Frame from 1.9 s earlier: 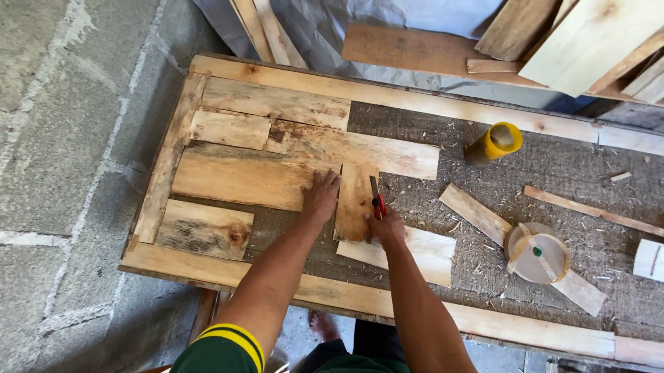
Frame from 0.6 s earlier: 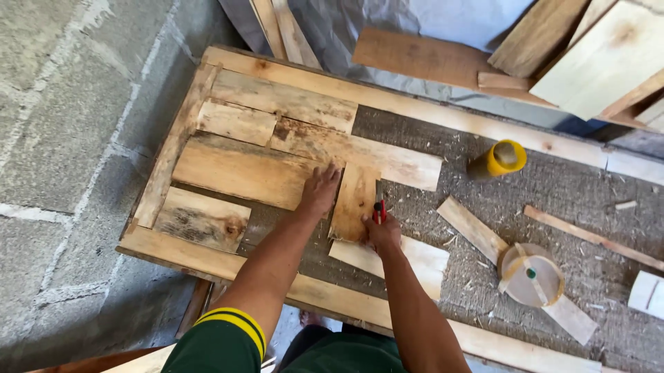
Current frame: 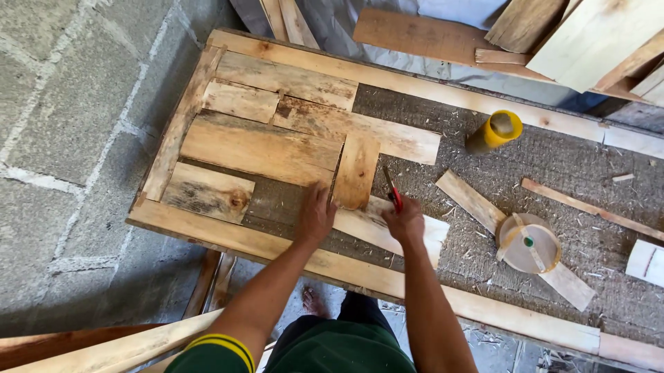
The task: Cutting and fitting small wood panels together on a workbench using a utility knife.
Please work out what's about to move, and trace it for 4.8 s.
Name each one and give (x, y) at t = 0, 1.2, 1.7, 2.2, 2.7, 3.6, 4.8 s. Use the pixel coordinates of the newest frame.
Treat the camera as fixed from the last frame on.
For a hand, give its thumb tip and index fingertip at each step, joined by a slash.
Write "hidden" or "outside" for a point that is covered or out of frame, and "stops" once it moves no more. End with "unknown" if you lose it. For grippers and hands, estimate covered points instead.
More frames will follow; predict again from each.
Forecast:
red utility knife: (394, 195) (492, 230) (481, 234) (474, 236) (472, 239) stops
pale wood panel with a knot: (389, 228) (389, 228) (400, 218) (409, 227) (407, 232) stops
left hand: (336, 201)/(328, 186) (428, 262)/(433, 237) (434, 260)/(449, 212) (453, 263)/(458, 218) (457, 261)/(459, 221) stops
right hand: (378, 213)/(393, 199) (491, 236)/(495, 228) (477, 248)/(489, 225) (474, 258)/(479, 233) (470, 261)/(477, 234) (478, 266)/(473, 239) (475, 262)/(471, 239)

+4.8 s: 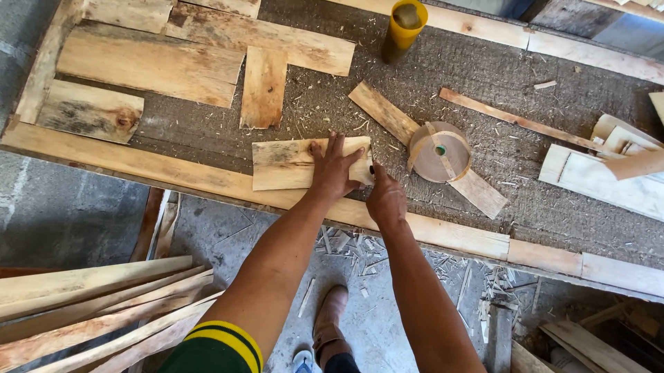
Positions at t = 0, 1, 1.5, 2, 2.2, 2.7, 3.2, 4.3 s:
red utility knife: (372, 169) (373, 168) (372, 167) (372, 166) (373, 166) (374, 176) (373, 178) (409, 199)
left hand: (362, 191)/(362, 150) (362, 190)/(362, 149) (362, 189)/(359, 147) (362, 188)/(361, 148) (363, 188)/(360, 148) (363, 189)/(359, 149) (363, 188)/(358, 149) (348, 213)/(361, 174)
right hand: (378, 188)/(375, 164) (380, 186)/(377, 164) (377, 181)/(375, 162) (375, 181)/(375, 163) (378, 184)/(375, 164) (381, 190)/(375, 171) (378, 188)/(375, 170) (413, 220)/(419, 198)

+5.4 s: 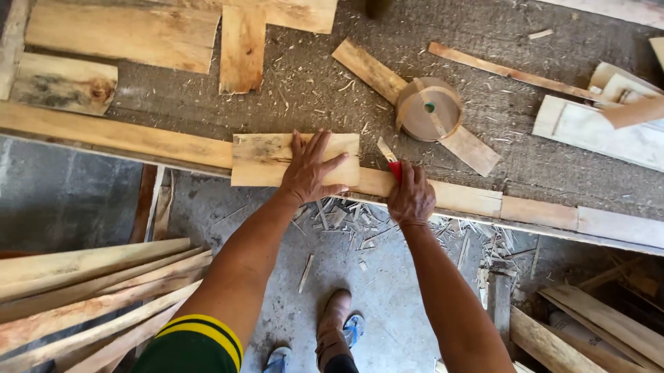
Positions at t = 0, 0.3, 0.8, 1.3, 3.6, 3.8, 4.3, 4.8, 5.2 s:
red utility knife: (393, 165) (393, 165) (394, 165) (396, 163) (394, 179) (392, 178) (386, 168) (384, 172) (381, 170)
pale wood panel with a knot: (296, 160) (295, 158) (295, 157) (300, 154) hidden (300, 167) (289, 146) stops
left hand: (346, 191)/(346, 155) (343, 190)/(344, 153) (314, 197)/(301, 153) (269, 175)/(243, 160) unknown
right hand: (400, 183)/(404, 159) (401, 182)/(404, 160) (403, 184)/(405, 162) (403, 182)/(407, 162) (395, 187)/(402, 167) (396, 192)/(401, 165) (392, 189)/(397, 164) (390, 191)/(392, 168) (391, 189)/(391, 165)

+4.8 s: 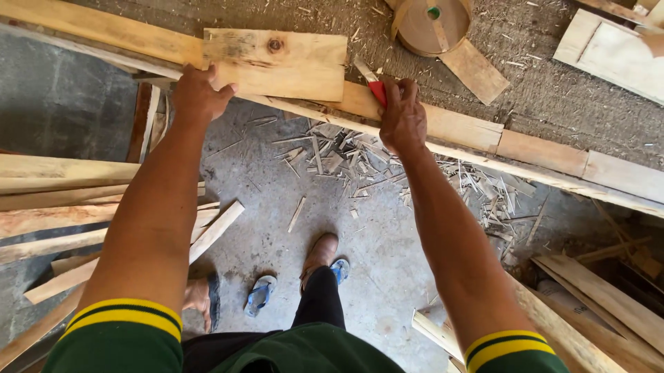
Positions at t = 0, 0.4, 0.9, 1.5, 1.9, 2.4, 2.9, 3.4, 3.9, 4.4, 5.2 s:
red utility knife: (376, 87) (372, 85) (372, 85) (365, 95) (365, 97) (365, 99) (369, 95) stops
pale wood panel with a knot: (274, 64) (269, 65) (274, 77) (269, 87) (267, 83) (270, 85) (273, 77) (274, 81) (273, 84) stops
left hand: (238, 90)/(214, 67) (234, 93)/(207, 69) (229, 96)/(207, 75) (227, 99)/(203, 77) (229, 97)/(205, 75) (233, 97)/(207, 74) (236, 100)/(212, 79) (240, 108)/(216, 88) (241, 110)/(209, 71) (337, 112)/(326, 69) (335, 111)/(324, 71)
right hand: (382, 111)/(385, 82) (383, 109)/(384, 79) (380, 114)/(376, 86) (373, 119)/(373, 84) (372, 118)/(374, 88) (372, 118)/(373, 90) (376, 116)/(377, 89) (375, 120)/(378, 94) (377, 124)/(378, 96) stops

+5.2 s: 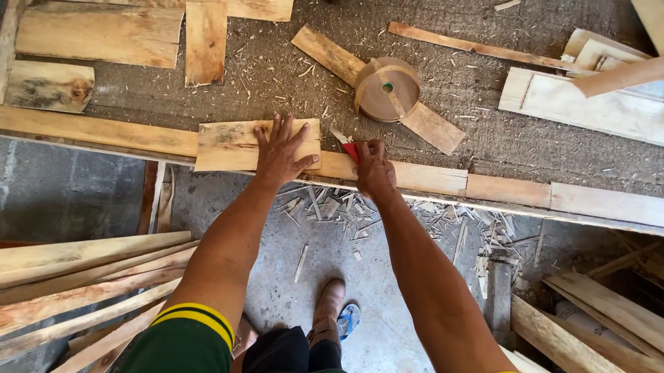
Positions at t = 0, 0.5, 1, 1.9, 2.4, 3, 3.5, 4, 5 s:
red utility knife: (349, 147) (349, 148) (349, 148) (350, 148) (349, 150) (350, 151) (348, 147) (347, 146) (318, 140)
left hand: (317, 160)/(305, 125) (319, 157)/(307, 125) (320, 157)/(309, 125) (321, 157)/(308, 125) (321, 158)/(309, 126) (321, 158)/(310, 126) (317, 155)/(307, 123) (315, 154)/(306, 124) (306, 149)/(301, 124)
right hand: (355, 172)/(356, 146) (355, 171)/(358, 145) (356, 171)/(358, 146) (357, 174)/(358, 146) (356, 174)/(359, 149) (358, 175)/(358, 149) (360, 174)/(356, 145) (359, 173)/(355, 146) (321, 161)/(324, 132)

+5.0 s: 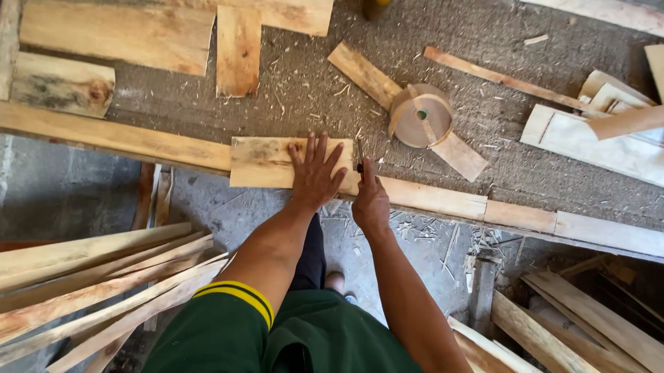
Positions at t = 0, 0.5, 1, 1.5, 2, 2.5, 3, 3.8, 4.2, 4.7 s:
red utility knife: (360, 166) (353, 175) (352, 172) (352, 174) (352, 183) (351, 186) (358, 171) (352, 183) (355, 188) (353, 169)
right hand: (362, 186)/(367, 159) (358, 192)/(361, 165) (358, 189)/(359, 164) (356, 195)/(356, 165) (358, 200)/(356, 172) (359, 201)/(356, 177) (363, 188)/(362, 164) (357, 193)/(354, 170) (361, 200)/(358, 176) (358, 186)/(357, 162)

